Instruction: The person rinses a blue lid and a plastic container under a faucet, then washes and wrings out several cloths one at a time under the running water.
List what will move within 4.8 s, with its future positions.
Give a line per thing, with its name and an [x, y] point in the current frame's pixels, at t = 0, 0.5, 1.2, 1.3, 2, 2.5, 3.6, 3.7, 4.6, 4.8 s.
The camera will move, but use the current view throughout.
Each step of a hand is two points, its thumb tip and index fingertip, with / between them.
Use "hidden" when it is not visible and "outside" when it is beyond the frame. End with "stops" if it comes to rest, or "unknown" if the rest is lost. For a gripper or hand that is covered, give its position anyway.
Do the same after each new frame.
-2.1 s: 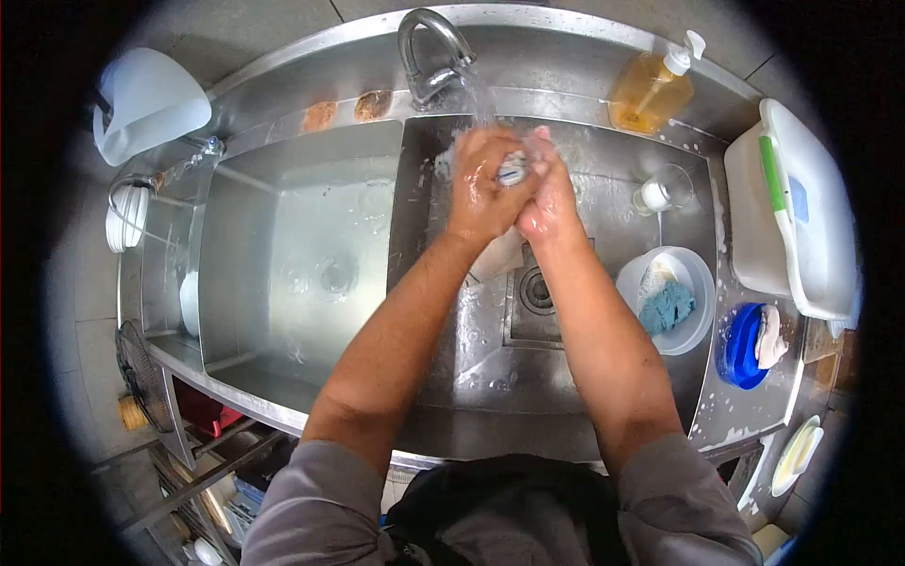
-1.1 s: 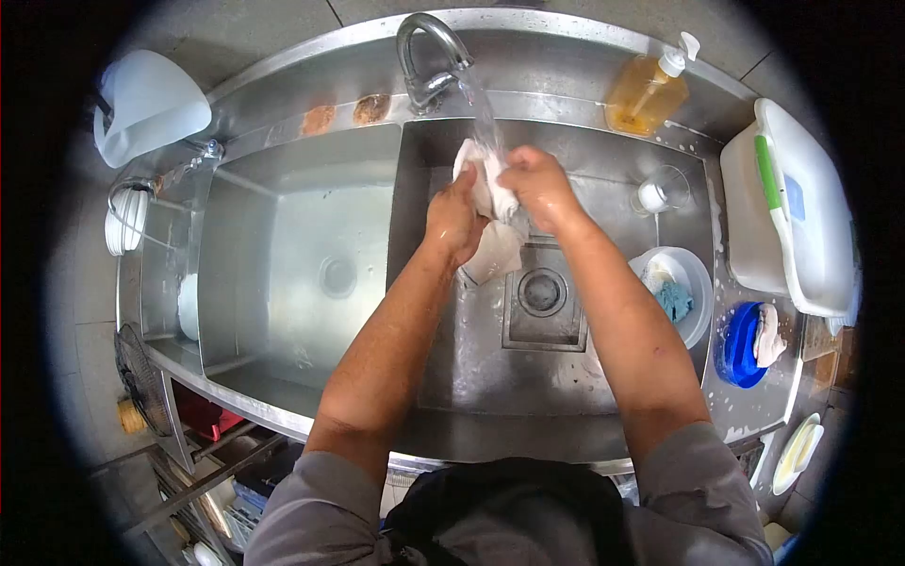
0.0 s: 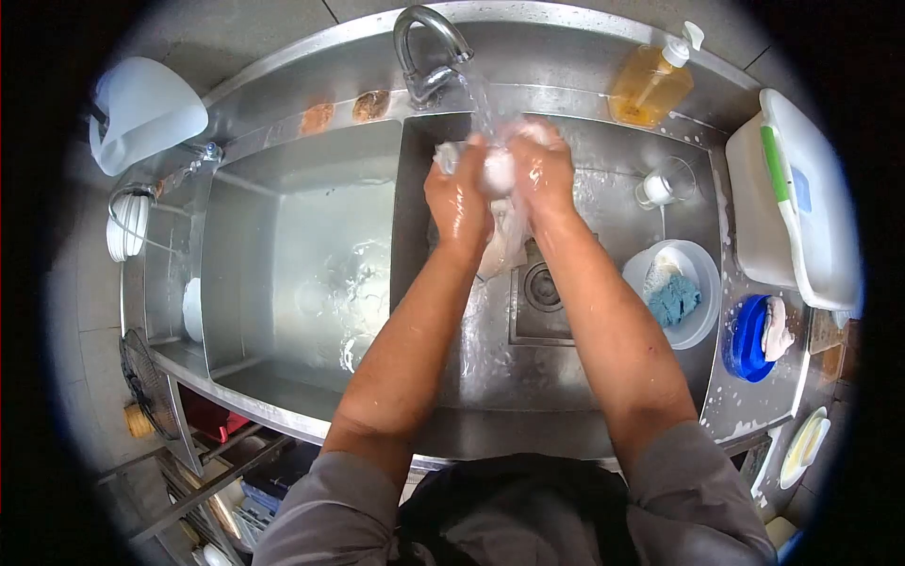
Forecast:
white cloth with dark stripes: [495, 167] [476, 167] [500, 150] [518, 153] [493, 167] [495, 154] [498, 168] [514, 162] [487, 156] [456, 201]
left hand: [498, 148]/[489, 144] [441, 138]/[474, 150] [510, 181]/[522, 174] [502, 188]/[510, 180] [491, 160]/[492, 160] [475, 146]/[484, 153] [463, 144]/[508, 142] [486, 131]/[491, 124] [459, 133]/[459, 127] [474, 152]/[489, 150]
right hand: [517, 133]/[517, 124] [487, 180]/[491, 146] [502, 161]/[503, 156] [500, 152]/[516, 139] [519, 133]/[504, 138] [500, 168]/[512, 153] [500, 139]/[503, 129] [548, 138]/[524, 137] [480, 140]/[481, 131] [453, 192]/[464, 174]

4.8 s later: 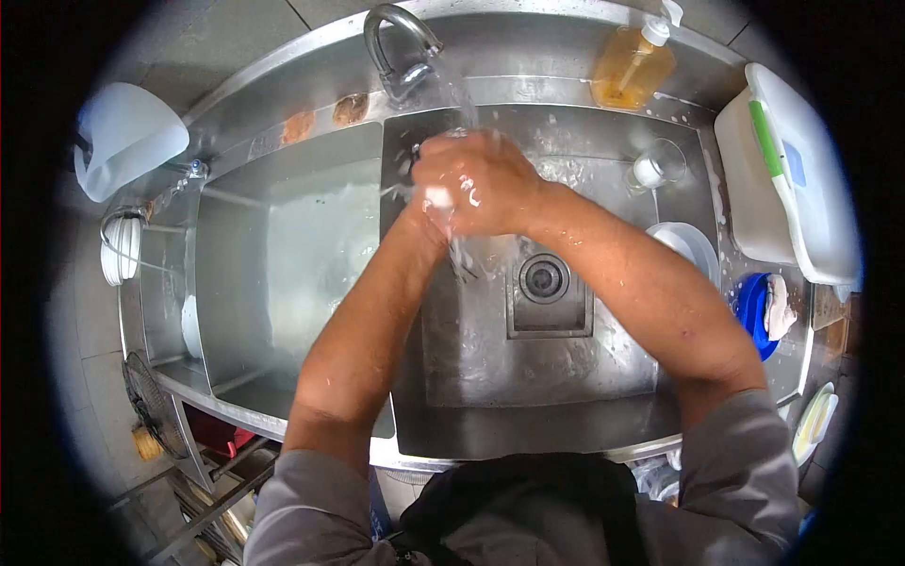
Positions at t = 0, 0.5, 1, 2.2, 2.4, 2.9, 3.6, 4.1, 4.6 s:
white cloth with dark stripes: [440, 198] [489, 157] [480, 164] [470, 152] [488, 141] [444, 208] [487, 160] [446, 168] [472, 164]
left hand: [456, 148]/[471, 145] [445, 158]/[436, 159] [449, 150]/[469, 147] [475, 138]/[487, 133] [502, 130]/[493, 122] [441, 132]/[461, 128] [453, 148]/[463, 148] [434, 160]/[459, 154] [471, 156]/[459, 145]
right hand: [434, 190]/[444, 170] [478, 139]/[488, 128] [493, 149]/[489, 148] [450, 168]/[452, 152] [493, 105]/[473, 115] [435, 219]/[435, 199] [501, 156]/[499, 142] [450, 158]/[448, 139] [484, 117]/[480, 111]

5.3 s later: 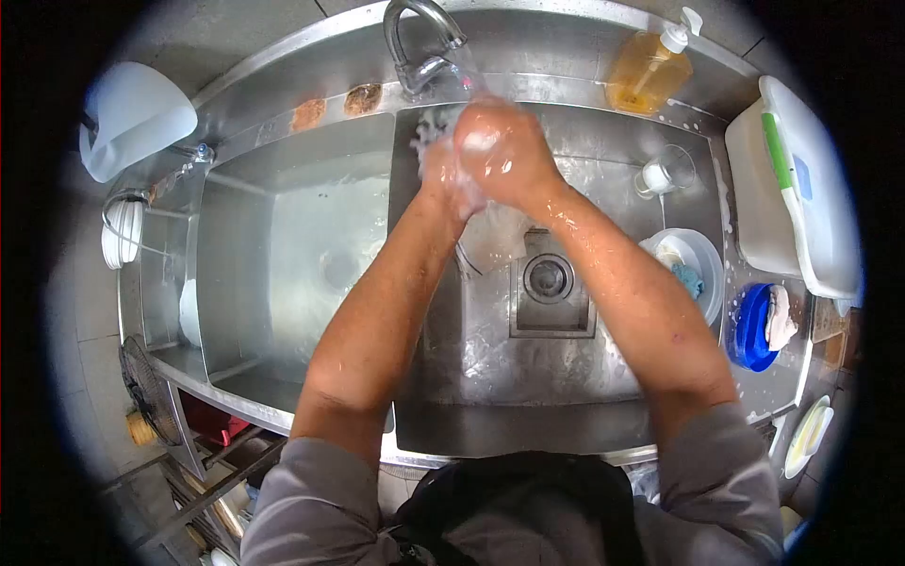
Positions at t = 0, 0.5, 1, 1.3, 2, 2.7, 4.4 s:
white cloth with dark stripes: [467, 147] [478, 168] [496, 161] [498, 165] [496, 144] [507, 140] [452, 210]
left hand: [464, 123]/[475, 113] [432, 145]/[462, 145] [461, 150]/[473, 156] [483, 156]/[488, 160] [459, 116]/[501, 114] [510, 123]/[500, 124] [502, 168]/[512, 167]
right hand: [462, 146]/[459, 134] [495, 176]/[506, 150] [519, 147]/[513, 147] [504, 169]/[504, 152] [498, 130]/[500, 116] [515, 104]/[492, 107] [446, 212]/[443, 202]

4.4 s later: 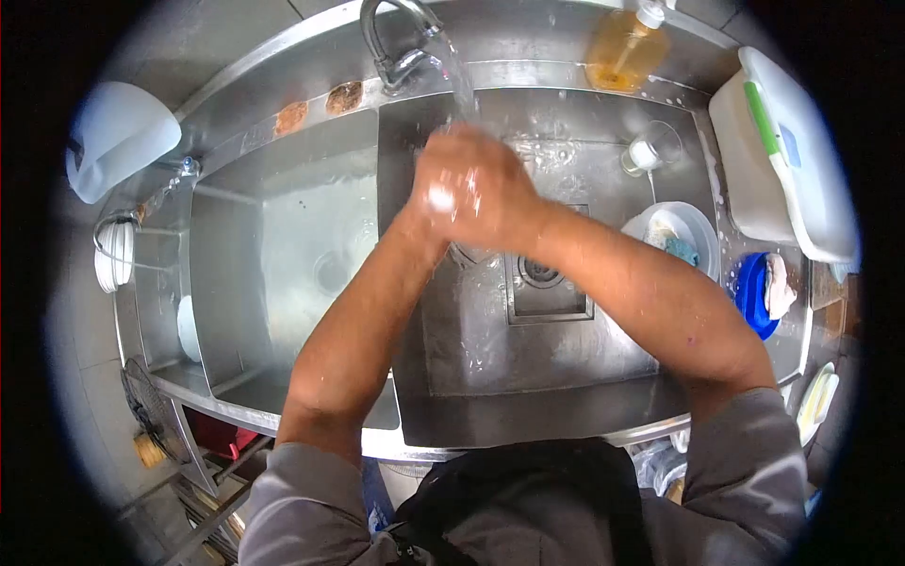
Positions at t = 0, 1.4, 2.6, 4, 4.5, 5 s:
white cloth with dark stripes: [441, 197] [780, 289] stops
plain off-white cloth: [474, 253] [474, 253] [464, 226] [476, 155] [486, 149] [492, 140]
left hand: [488, 152]/[498, 151] [476, 240]/[460, 213] [449, 211]/[459, 214] [444, 126]/[478, 125] [469, 133]/[469, 130] [478, 131]/[462, 130]
right hand: [435, 198]/[431, 187] [802, 310]/[816, 309] [488, 220]/[489, 206] [482, 156]/[491, 141] [495, 135]/[493, 133] [500, 113]/[491, 124]

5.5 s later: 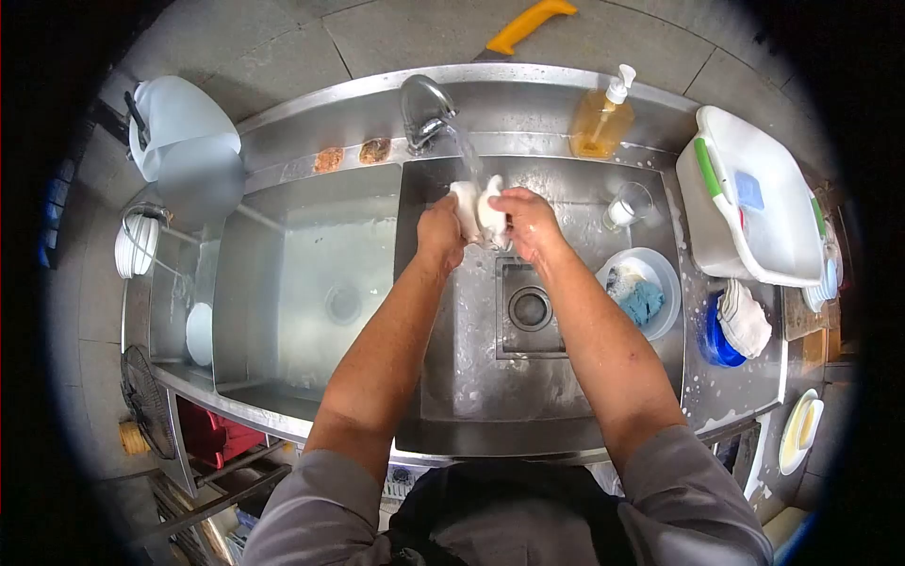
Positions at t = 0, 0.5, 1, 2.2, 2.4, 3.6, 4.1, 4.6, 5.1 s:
plain off-white cloth: [479, 211] [475, 205] [469, 186] [460, 186] [487, 200] [480, 190] [480, 187] [489, 206] [462, 193]
left hand: [453, 191]/[467, 193] [470, 185]/[479, 189] [445, 177]/[462, 178] [463, 182]/[470, 188] [470, 191]/[481, 194] [482, 194]/[472, 191] [452, 160]/[462, 166] [464, 187]/[470, 189] [443, 185]/[466, 186]
right hand: [492, 198]/[496, 193] [483, 201]/[490, 195] [466, 179]/[480, 173] [463, 196]/[470, 185] [483, 194]/[492, 191] [487, 170]/[484, 168] [474, 193]/[488, 175] [500, 201]/[514, 194] [471, 186]/[479, 174]

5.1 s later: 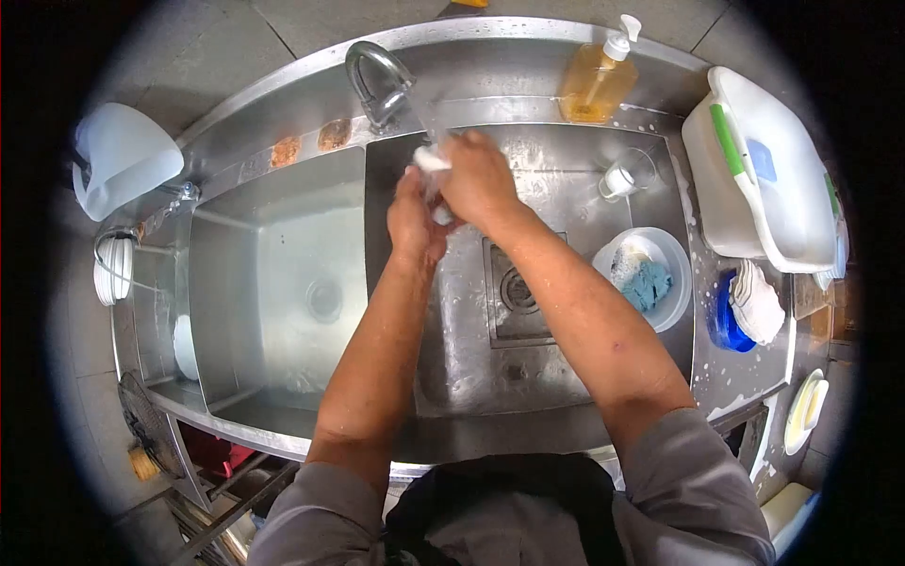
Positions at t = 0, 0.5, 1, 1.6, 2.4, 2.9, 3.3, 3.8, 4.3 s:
plain off-white cloth: [434, 177] [486, 179] [455, 160] [453, 185] [457, 179] [461, 161] [442, 173] [467, 392] [761, 360]
left hand: [411, 169]/[439, 167] [484, 180]/[470, 172] [434, 140]/[445, 136] [421, 155]/[440, 153] [460, 167]/[450, 166] [444, 147]/[440, 145] [438, 156]/[432, 148] [524, 325]/[532, 329] [759, 348]/[755, 317]
right hand: [444, 168]/[453, 153] [488, 143]/[468, 141] [444, 176]/[453, 149] [460, 172]/[460, 158] [468, 147]/[455, 146] [470, 137]/[462, 132] [448, 135]/[434, 140] [483, 393]/[482, 383] [776, 359]/[784, 343]

